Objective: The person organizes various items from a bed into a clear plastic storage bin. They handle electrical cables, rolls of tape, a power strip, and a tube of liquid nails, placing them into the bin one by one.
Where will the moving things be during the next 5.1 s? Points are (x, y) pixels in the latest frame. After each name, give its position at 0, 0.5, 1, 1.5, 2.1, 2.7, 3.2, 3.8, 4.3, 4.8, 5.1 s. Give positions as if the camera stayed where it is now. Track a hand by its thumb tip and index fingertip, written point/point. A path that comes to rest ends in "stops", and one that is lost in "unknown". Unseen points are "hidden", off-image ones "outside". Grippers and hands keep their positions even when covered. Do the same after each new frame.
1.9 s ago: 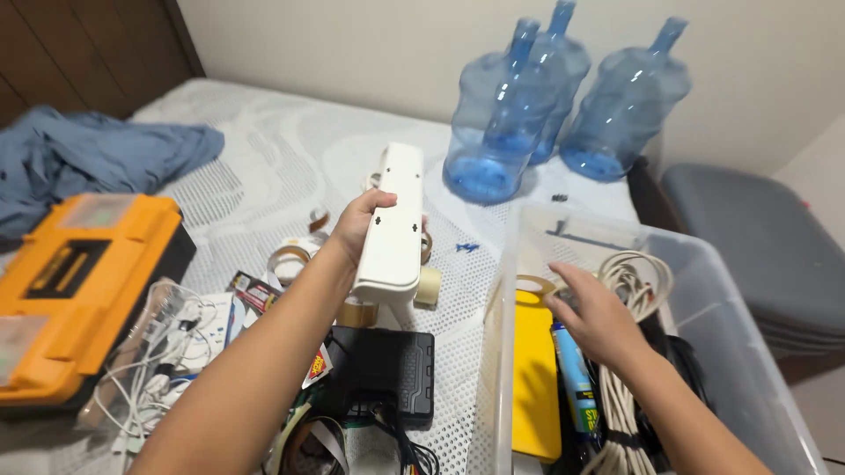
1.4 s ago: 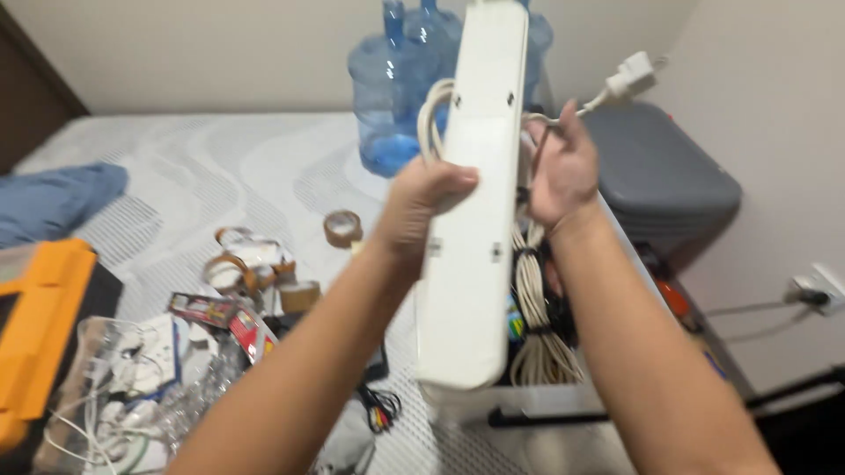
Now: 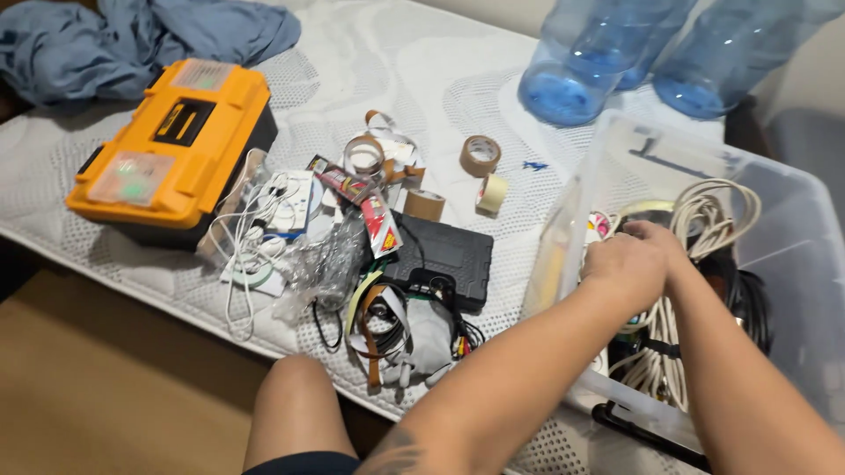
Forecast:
white power strip with cord: (601, 284) (606, 321) (582, 296) stops
bundle of thin white cable: (257, 235) (257, 235) (260, 228) (284, 212) (392, 86) (696, 255) (654, 377) hidden hidden hidden hidden
black device in clear plastic bag: (330, 264) (330, 264) (330, 264) (330, 264) (330, 264) (330, 264) (330, 264) (349, 249) (314, 224) (374, 123) (457, 133)
small coiled black cable: hidden hidden hidden hidden hidden hidden hidden hidden hidden (340, 244) (320, 241)
left hand: (647, 272)/(642, 261) (473, 321)/(480, 283) (318, 208)/(290, 193) (277, 223)/(244, 215) (419, 29)/(417, 17) (686, 227)/(685, 211) (656, 323)/(652, 307) (364, 280)/(345, 267) (322, 225)/(328, 213) (339, 257)/(323, 260) (326, 258)/(324, 261)
right hand: (625, 236)/(619, 232) (611, 264)/(619, 247) (621, 275)/(631, 261) (628, 281)/(638, 262) (686, 115)/(729, 66) (690, 300)/(672, 258) (593, 327)/(585, 310) (383, 244)/(389, 231) (328, 223)/(328, 224) (391, 150)/(405, 124) (471, 168)/(481, 141)

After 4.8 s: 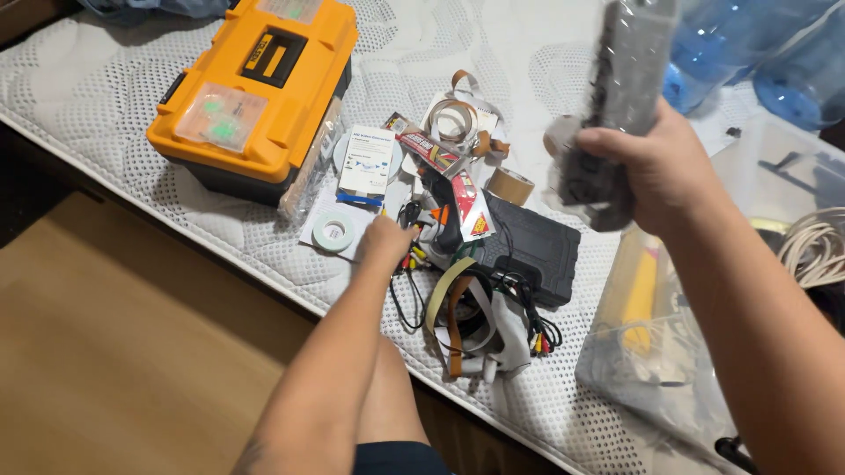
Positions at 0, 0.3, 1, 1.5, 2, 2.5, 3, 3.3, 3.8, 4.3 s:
black device in clear plastic bag: (621, 106) (706, 135) (761, 171) outside outside hidden hidden hidden hidden outside
small coiled black cable: (409, 214) (384, 206) (391, 172) (727, 142) (770, 361) hidden hidden hidden hidden hidden
black power cord: (408, 298) (408, 298) (408, 298) (408, 298) (408, 298) (408, 298) (374, 269) (398, 221) (512, 120) (729, 180)
left hand: (408, 228)/(388, 227) (389, 225)/(383, 227) (402, 190)/(391, 196) (735, 177)/(730, 163) (745, 376)/(746, 340) (760, 315)/(783, 286) (365, 265)/(349, 255) (395, 223)/(397, 211) (466, 66)/(458, 85) outside
right hand: (584, 135)/(591, 106) (655, 171)/(662, 141) (691, 192)/(702, 163) (727, 231)/(762, 168) (780, 410)/(753, 368) (720, 397)/(696, 362) (470, 223)/(463, 205) (410, 231)/(407, 187) (555, 145)/(549, 156) (624, 211)/(599, 210)

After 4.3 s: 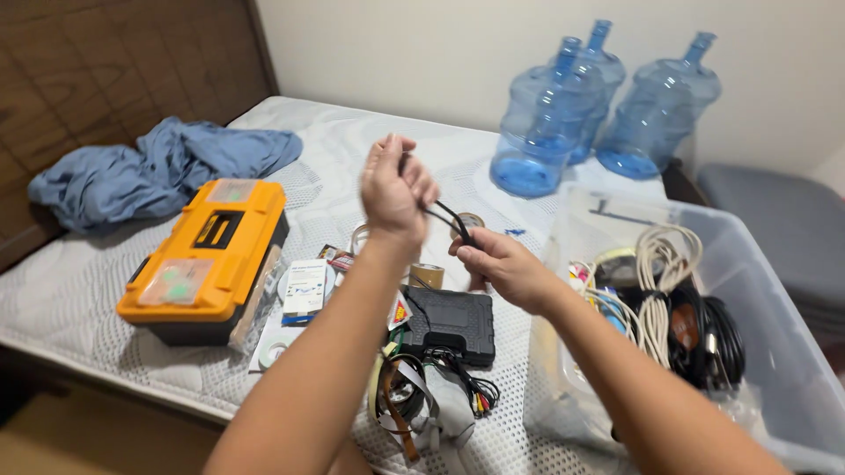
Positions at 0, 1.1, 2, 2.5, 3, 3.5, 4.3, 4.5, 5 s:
black power cord: (446, 218) (468, 260) (610, 259) hidden hidden hidden hidden hidden (593, 330)
red Liquid Nails package: (338, 259) (338, 259) (338, 259) (338, 259) (338, 259) (338, 259) (338, 259) (362, 256) (383, 271)
red and white glue package: (399, 310) (399, 310) (399, 310) (399, 310) (399, 310) (399, 310) (399, 310) (399, 310) (395, 277)
left hand: (408, 134)/(415, 144) (472, 187)/(470, 216) (632, 250)/(616, 248) (639, 378)/(617, 373) (589, 310)/(592, 296) (404, 364)/(390, 356) (374, 269)/(363, 276) (373, 274)/(371, 278) (401, 316)/(405, 304)
right hand: (459, 251)/(453, 256) (541, 253)/(497, 259) (628, 310)/(632, 297) (628, 398)/(615, 390) (637, 362)/(633, 353) (551, 289)/(547, 280) (481, 288)/(481, 281) (477, 291)/(475, 283) (397, 299)/(415, 283)

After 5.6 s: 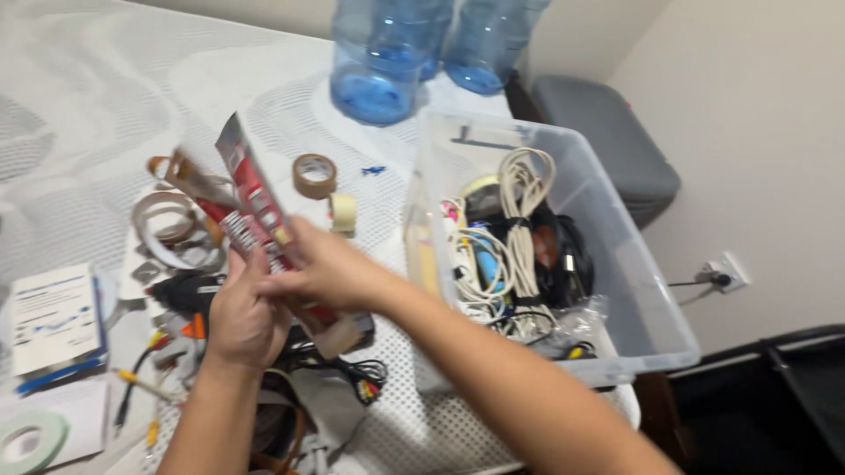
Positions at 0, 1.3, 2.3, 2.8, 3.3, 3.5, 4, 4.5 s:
red Liquid Nails package: (231, 224) hidden (425, 280) stops
red and white glue package: (271, 218) hidden (429, 287) stops
brown packing tape roll: (271, 244) (271, 244) (271, 244) (307, 209) (381, 135) (459, 172) (457, 271) (456, 344)
cream masking tape roll: (343, 212) (343, 212) (343, 212) (345, 197) (432, 138) (509, 188) (505, 271) (501, 335)
left hand: (260, 252)/(263, 223) (467, 273)/(462, 249) (244, 262)/(246, 260) (349, 202)/(335, 196) (430, 187)/(417, 182) (496, 222)/(483, 216) (479, 369)/(476, 361) (385, 181)/(380, 177)
right hand: (266, 288)/(278, 237) (434, 284)/(427, 264) (377, 219)/(378, 205) (373, 193)/(374, 180) (421, 158)/(446, 115) (519, 184)/(505, 157) (497, 383)/(464, 325) (424, 212)/(422, 194)

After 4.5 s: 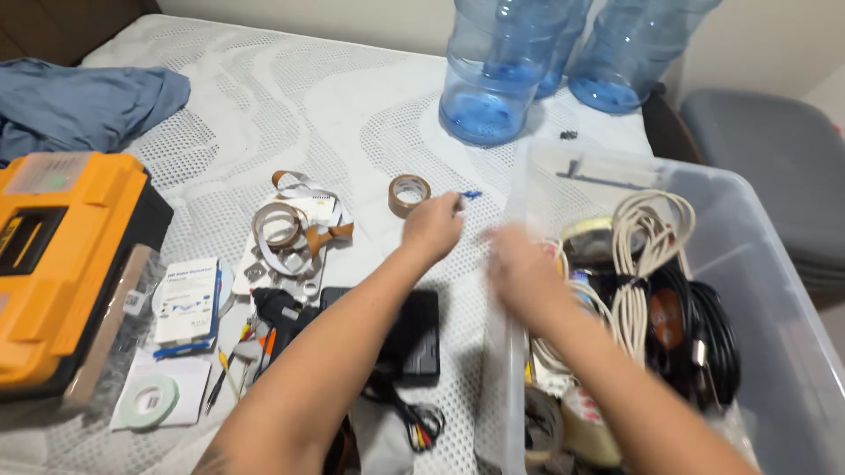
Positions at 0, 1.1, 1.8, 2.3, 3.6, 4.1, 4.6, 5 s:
brown packing tape roll: (408, 195) (427, 222) (623, 247) (572, 336) (599, 408) stops
thin roll of brown edging tape: (279, 227) (279, 227) (279, 227) (280, 242) (840, 313) (359, 309) outside outside
left hand: (463, 217)/(459, 211) (409, 245)/(420, 221) (260, 229)/(237, 216) (259, 260)/(245, 256) (732, 117)/(646, 147) (390, 171)/(373, 194) (514, 236)/(506, 269) (514, 254)/(520, 279)
right hand: (498, 262)/(497, 241) (416, 205)/(431, 183) (596, 254)/(634, 210) (553, 343)/(578, 298) (773, 373)/(763, 353) outside (515, 452)/(605, 322) (572, 463)/(617, 378)

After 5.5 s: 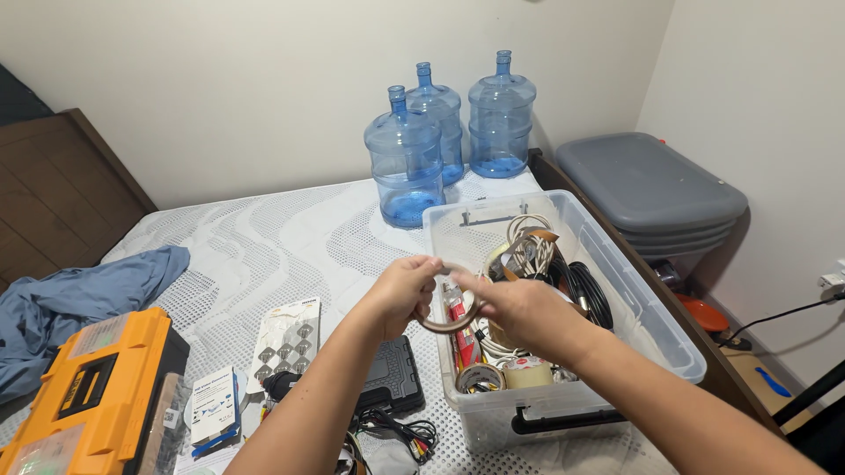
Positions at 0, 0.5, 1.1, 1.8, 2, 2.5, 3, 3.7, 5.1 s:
thin roll of brown edging tape: (446, 297) (493, 299) (478, 288) (462, 296) (453, 283) (438, 281) (438, 287) (435, 277) (418, 256)
left hand: (433, 260)/(439, 273) (485, 317)/(484, 291) (491, 259)/(472, 266) (460, 269)/(464, 279) (426, 251)/(439, 260) (414, 252)/(429, 251) (442, 259)/(438, 255) (428, 241)/(429, 262) (418, 199)/(413, 222)
right hand: (490, 320)/(463, 280) (492, 304)/(483, 309) (486, 266)/(483, 268) (478, 268)/(480, 285) (480, 260)/(479, 283) (476, 250)/(464, 279) (467, 260)/(458, 279) (455, 256)/(453, 276) (425, 227)/(427, 247)

